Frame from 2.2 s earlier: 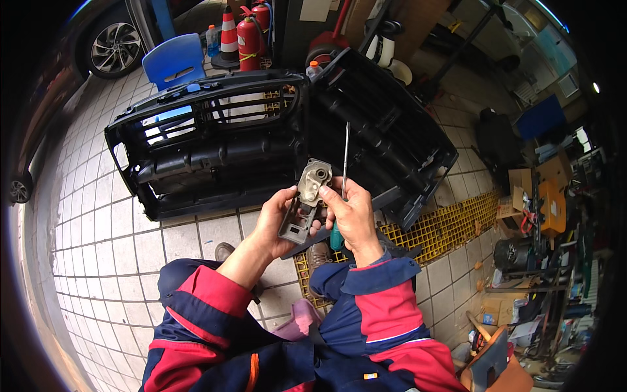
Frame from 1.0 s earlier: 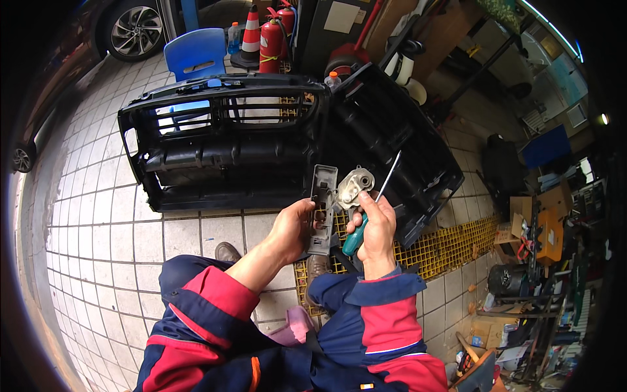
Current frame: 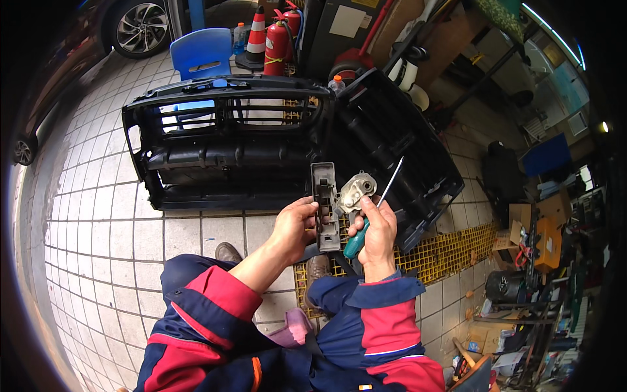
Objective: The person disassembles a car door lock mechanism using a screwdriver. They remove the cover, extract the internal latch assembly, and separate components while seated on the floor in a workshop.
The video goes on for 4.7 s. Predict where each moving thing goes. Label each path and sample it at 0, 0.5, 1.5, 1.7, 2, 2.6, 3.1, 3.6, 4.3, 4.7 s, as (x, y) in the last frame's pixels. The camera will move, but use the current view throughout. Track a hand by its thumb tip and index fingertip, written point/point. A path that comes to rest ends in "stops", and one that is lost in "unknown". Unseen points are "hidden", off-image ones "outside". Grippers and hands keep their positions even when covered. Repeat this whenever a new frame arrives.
gray-beige latch actuator: (356, 192) (362, 192) (360, 192) (361, 192) (361, 191) (349, 195) (344, 191) (343, 194) stops
gray rectangular plastic cover: (325, 207) (325, 206) (331, 213) (332, 213) (330, 216) (303, 270) stops
left hand: (314, 204)/(323, 199) (312, 202)/(324, 199) (320, 202)/(325, 207) (320, 202)/(326, 207) (325, 205)/(326, 205) (323, 197)/(337, 209) (329, 206)/(326, 195) (330, 213)/(320, 196) (326, 212)/(322, 196) (321, 212)/(317, 192)
right hand: (366, 196)/(360, 196) (373, 195)/(368, 195) (373, 195)/(364, 198) (375, 195)/(366, 198) (375, 196)/(365, 197) (361, 198)/(354, 198) (357, 201)/(354, 184) (352, 206)/(354, 186) (347, 205)/(355, 181) (346, 212)/(356, 180)

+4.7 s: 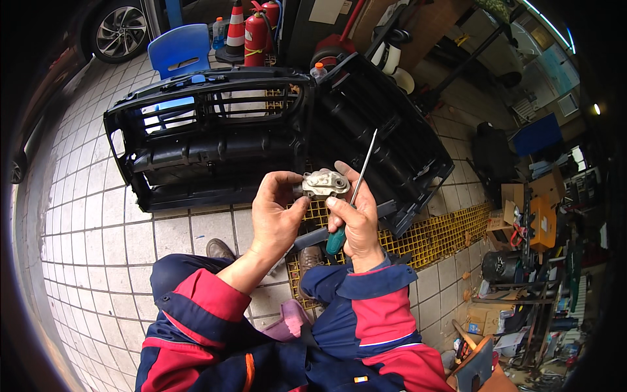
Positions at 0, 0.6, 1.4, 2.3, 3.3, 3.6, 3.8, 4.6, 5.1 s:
gray-beige latch actuator: (324, 184) (325, 189) (325, 187) (326, 187) (328, 188) (325, 190) (318, 185) (304, 185) (304, 186)
left hand: (304, 201)/(298, 180) (304, 201)/(301, 182) (306, 201)/(304, 181) (303, 197)/(304, 180) (313, 203)/(312, 190) (326, 207)/(317, 181) (321, 202)/(317, 184) (285, 184)/(314, 182) (284, 184)/(309, 183)
right hand: (329, 199)/(338, 165) (331, 206)/(338, 165) (332, 204)/(340, 165) (331, 202)/(343, 164) (323, 195)/(334, 175) (317, 199)/(329, 175) (322, 202)/(324, 175) (333, 190)/(333, 176) (328, 189)/(330, 178)

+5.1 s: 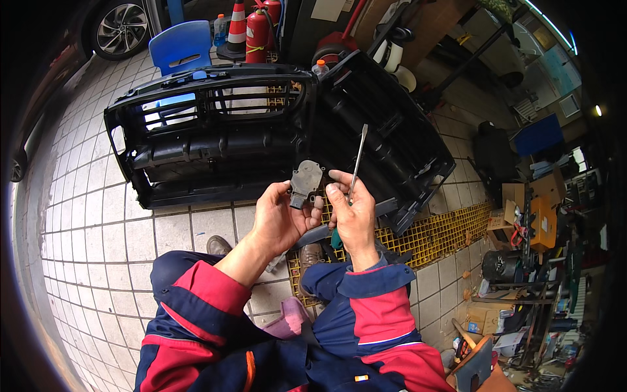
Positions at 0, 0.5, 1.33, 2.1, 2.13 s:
gray-beige latch actuator: (306, 182) (311, 186) (310, 188) (315, 200) (316, 201)
left hand: (285, 180)/(311, 180) (290, 172)/(321, 183) (288, 170)/(318, 188) (301, 190)/(330, 180) (301, 191)/(331, 180)
right hand: (330, 186)/(332, 175) (328, 186)/(325, 179) (326, 187)/(322, 185) (335, 181)/(331, 186) (339, 179)/(332, 187)

